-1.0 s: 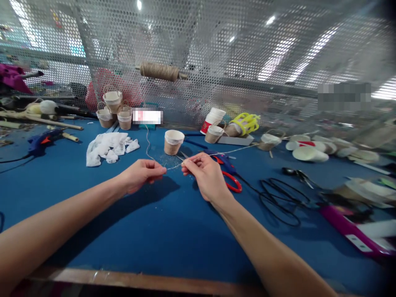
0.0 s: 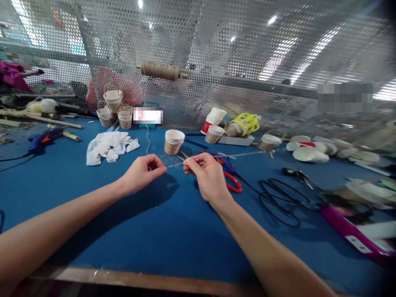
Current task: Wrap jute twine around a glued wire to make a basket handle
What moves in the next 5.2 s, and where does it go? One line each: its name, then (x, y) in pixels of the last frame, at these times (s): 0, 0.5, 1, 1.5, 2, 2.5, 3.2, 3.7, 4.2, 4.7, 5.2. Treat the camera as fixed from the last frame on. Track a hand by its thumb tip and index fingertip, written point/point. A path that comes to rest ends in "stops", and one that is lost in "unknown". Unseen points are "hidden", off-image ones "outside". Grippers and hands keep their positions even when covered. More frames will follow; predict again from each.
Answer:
thin silver wire: (181, 164) (179, 167) (181, 164) (179, 169) (181, 164) (181, 164) (181, 164) (179, 164) (182, 166) (180, 174) (189, 166)
left hand: (166, 168)/(161, 169) (161, 172)/(164, 170) (168, 171)/(165, 170) (161, 176)/(163, 177) (164, 164)/(160, 169) (162, 171)/(167, 170) (165, 167)/(160, 173) (166, 173)/(161, 177) (172, 183)/(167, 185) (169, 186)/(172, 188) (177, 188)/(170, 192)
right hand: (187, 158)/(190, 161) (185, 161)/(189, 163) (188, 158)/(191, 161) (183, 164)/(187, 165) (187, 158)/(191, 161) (186, 159)/(190, 162) (187, 158)/(192, 160) (186, 156)/(189, 159) (189, 154)/(194, 157) (185, 166)/(190, 168) (182, 169)/(180, 177)

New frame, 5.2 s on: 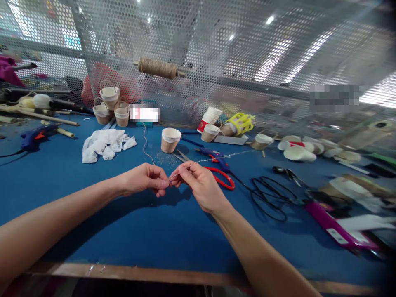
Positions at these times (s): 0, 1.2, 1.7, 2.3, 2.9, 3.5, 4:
thin silver wire: (184, 163) (185, 166) (175, 176) (172, 175) (171, 178) stops
left hand: (173, 184)/(166, 188) (174, 184)/(166, 189) (171, 182)/(166, 189) (171, 179)/(167, 185) (171, 180)/(166, 186) (161, 182)/(161, 186) (166, 187)/(163, 189)
right hand: (178, 167)/(176, 174) (173, 174)/(174, 173) (180, 166)/(183, 170) (175, 169)/(173, 176) (175, 172)/(174, 179) (178, 168)/(176, 173) (176, 170)/(176, 175)

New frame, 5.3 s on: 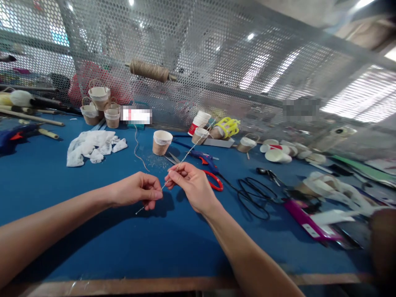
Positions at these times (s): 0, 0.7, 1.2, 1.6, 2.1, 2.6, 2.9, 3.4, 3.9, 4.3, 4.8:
thin silver wire: (168, 181) (167, 178) (169, 178) (177, 170) (175, 169) (180, 166) (167, 203) (167, 224) (172, 227) (171, 230) (165, 226)
left hand: (166, 195)/(158, 198) (167, 181)/(165, 192) (166, 184)/(163, 194) (161, 183)/(158, 192) (151, 170)/(157, 175) (161, 176)/(167, 178) (161, 170)/(160, 179) (167, 185)/(162, 196) (169, 185)/(160, 182) (169, 184)/(160, 179) (162, 174)/(157, 177)
right hand: (168, 171)/(171, 173) (172, 170)/(171, 170) (175, 166)/(173, 168) (195, 154)/(194, 155) (211, 147)/(211, 148) (201, 148)/(201, 151) (179, 166)/(175, 166) (166, 179)/(159, 174) (165, 179)/(159, 179) (162, 182)/(161, 185) (159, 185)/(154, 191)

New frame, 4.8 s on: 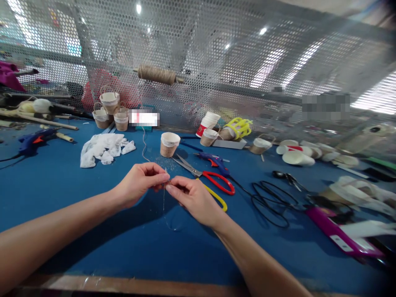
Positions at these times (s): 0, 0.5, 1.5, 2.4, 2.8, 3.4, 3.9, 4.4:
thin silver wire: (173, 229) (173, 233) (169, 179) (163, 179) (161, 178) (159, 177) (157, 176) (157, 172)
left hand: (170, 176)/(165, 179) (170, 173)/(164, 176) (167, 168)/(167, 166) (161, 157)/(157, 158) (152, 151)/(152, 152) (153, 151)/(152, 151) (150, 147)/(148, 147) (145, 142)/(145, 142)
right hand: (167, 187)/(162, 193) (168, 185)/(159, 192) (166, 177)/(164, 192) (164, 186)/(161, 195) (167, 188)/(160, 197) (162, 192)/(163, 198) (164, 192)/(164, 199) (163, 185)/(162, 193)

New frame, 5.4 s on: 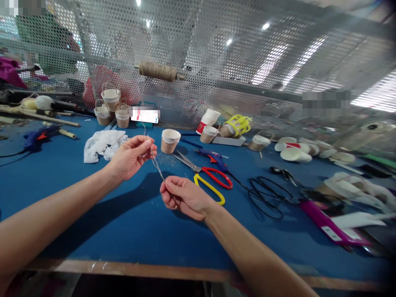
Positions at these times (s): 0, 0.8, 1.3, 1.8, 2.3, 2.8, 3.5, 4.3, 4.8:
thin silver wire: (158, 169) (174, 169) (166, 161) (163, 150) (172, 169) (171, 160) (172, 165) (170, 165) (169, 167)
blue-handled pliers: (192, 139) (186, 134) (188, 118) (202, 119) (197, 161) (188, 170) (186, 171) (185, 175) (183, 175)
left hand: (151, 142)/(150, 142) (163, 170)/(167, 177) (163, 164)/(159, 173) (166, 154)/(165, 156) (176, 175)/(174, 188) (169, 164)/(175, 167) (170, 169)/(179, 168) (171, 166)/(171, 179) (170, 170)/(168, 182)
right hand: (165, 181)/(166, 190) (184, 136)/(184, 135) (189, 116)/(191, 116) (210, 126)/(201, 134) (192, 166)/(181, 160) (179, 181)/(180, 164) (177, 182)/(180, 167) stops

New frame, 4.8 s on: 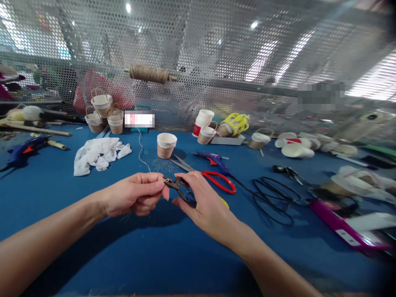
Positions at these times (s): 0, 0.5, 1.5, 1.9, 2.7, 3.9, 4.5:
thin silver wire: (164, 179) (163, 182) (163, 178) (162, 180) (126, 219) (128, 217) (131, 219)
left hand: (165, 182)/(163, 196) (166, 187)/(162, 200) (167, 183)/(169, 196) (166, 186)/(167, 200) (168, 180)/(164, 187) stops
right hand: (175, 197)/(174, 178) (174, 197)/(174, 185) (173, 197)/(175, 183) (176, 197)/(177, 187) (170, 198)/(174, 182) stops

